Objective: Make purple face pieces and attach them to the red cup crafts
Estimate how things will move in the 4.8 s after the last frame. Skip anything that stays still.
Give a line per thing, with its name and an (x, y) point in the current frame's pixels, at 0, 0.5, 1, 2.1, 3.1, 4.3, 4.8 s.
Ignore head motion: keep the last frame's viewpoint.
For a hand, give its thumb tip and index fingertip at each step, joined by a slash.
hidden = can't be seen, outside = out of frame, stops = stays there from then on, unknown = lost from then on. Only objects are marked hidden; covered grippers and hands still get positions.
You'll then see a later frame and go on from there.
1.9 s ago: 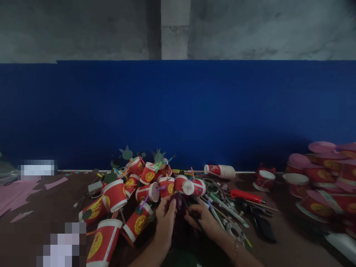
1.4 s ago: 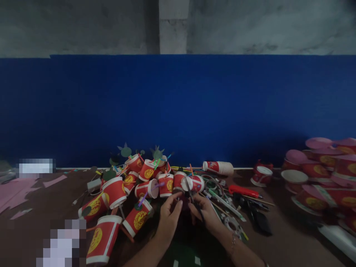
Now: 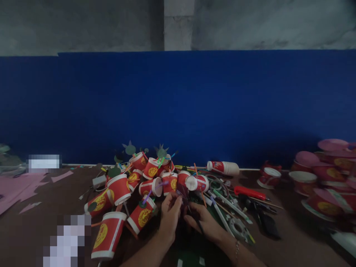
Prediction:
black-handled scissors: (190, 210) (190, 210) (190, 209) (190, 209) (191, 208) (191, 208) (192, 203)
purple face piece: (182, 196) (183, 196) (183, 195) (183, 195) (183, 197) (184, 199) (186, 203)
left hand: (183, 196)/(180, 201) (183, 197)/(181, 201) (182, 197)/(180, 201) (182, 196)/(178, 202) (184, 196)/(181, 202) (186, 198)/(182, 207) (186, 203)/(187, 206)
right hand: (182, 218)/(186, 218) (182, 217)/(185, 217) (182, 218)/(186, 217) (183, 216)/(188, 217) (185, 219)/(190, 219) (187, 217)/(191, 218) (189, 210)/(192, 215)

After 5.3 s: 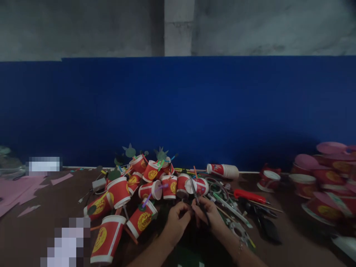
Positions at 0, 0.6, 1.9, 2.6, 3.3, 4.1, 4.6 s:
black-handled scissors: (197, 200) (191, 213) (189, 215) (200, 202) (194, 204) (192, 213) (194, 212)
purple face piece: (189, 207) (183, 203) (181, 204) (188, 206) stops
left hand: (193, 210)/(193, 216) (184, 201)/(181, 208) (179, 198)/(186, 199) (184, 202)/(184, 205) (188, 203)/(187, 206) (185, 200)/(181, 208) (188, 203)/(183, 209)
right hand: (191, 206)/(193, 208) (184, 223)/(189, 223) (184, 222)/(181, 217) (192, 202)/(193, 205) (188, 207)/(191, 211) (188, 224)/(191, 223) (193, 222)/(194, 223)

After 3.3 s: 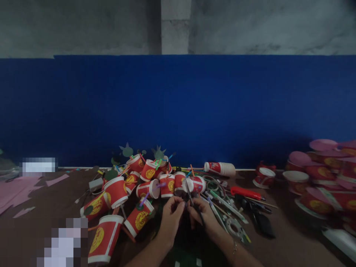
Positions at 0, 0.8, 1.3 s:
black-handled scissors: (192, 202) (190, 211) (192, 210)
right hand: (186, 205)/(188, 210) (186, 222)/(188, 221) (190, 221)/(192, 222)

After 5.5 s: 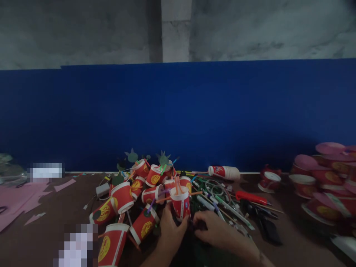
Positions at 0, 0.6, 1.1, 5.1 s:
black-handled scissors: hidden (203, 232) (203, 232) (187, 209)
purple face piece: hidden (191, 187) (191, 188) (172, 193)
red cup craft with straws: (181, 204) (189, 210) (189, 213) (188, 233)
left hand: (185, 215)/(176, 202) (189, 225)/(181, 205) (192, 227)/(181, 203) (176, 189)/(173, 186)
right hand: (200, 232)/(195, 232) (193, 187)/(193, 186) (193, 188)/(192, 186) (178, 215)/(178, 211)

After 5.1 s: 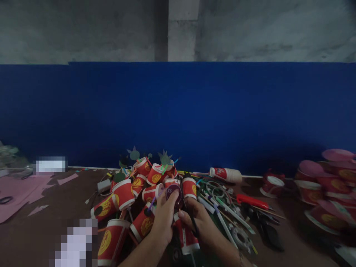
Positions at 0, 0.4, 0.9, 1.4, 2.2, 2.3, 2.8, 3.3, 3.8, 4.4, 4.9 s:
right hand: (179, 215)/(178, 211) (178, 215)/(179, 212) (178, 214)/(180, 213) (179, 211)/(182, 214) (179, 211)/(180, 213) (179, 211)/(181, 213) (180, 210)/(181, 213) (180, 210)/(184, 214) (179, 209)/(186, 214) (180, 211)/(188, 216) (181, 211)/(191, 217)

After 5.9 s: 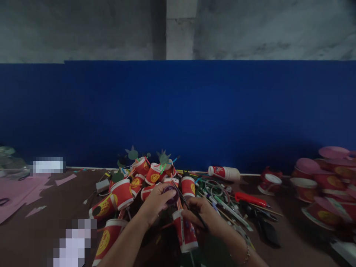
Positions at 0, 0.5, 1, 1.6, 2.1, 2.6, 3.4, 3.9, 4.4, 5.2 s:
black-handled scissors: (187, 206) (188, 208) (188, 208) (188, 210) (189, 213) (191, 201) (196, 194) (193, 198) (189, 202) (188, 204)
purple face piece: (170, 195) (170, 198) (169, 200) (168, 202) (167, 205) (178, 207) (183, 193) (181, 194) (174, 188) (175, 188)
left hand: (177, 191)/(177, 192) (177, 195)/(178, 194) (176, 198)/(175, 197) (175, 200)/(174, 199) (173, 203)/(175, 202) (184, 216)/(183, 214) (187, 195)/(185, 193) (184, 197)/(183, 194) (178, 187)/(178, 186) (177, 188)/(177, 187)
right hand: (180, 211)/(190, 218) (180, 216)/(191, 219) (181, 217)/(191, 221) (183, 220)/(192, 223) (185, 226)/(191, 228) (182, 206)/(186, 207) (188, 195)/(190, 202) (183, 201)/(186, 205) (180, 206)/(183, 208) (179, 206)/(183, 211)

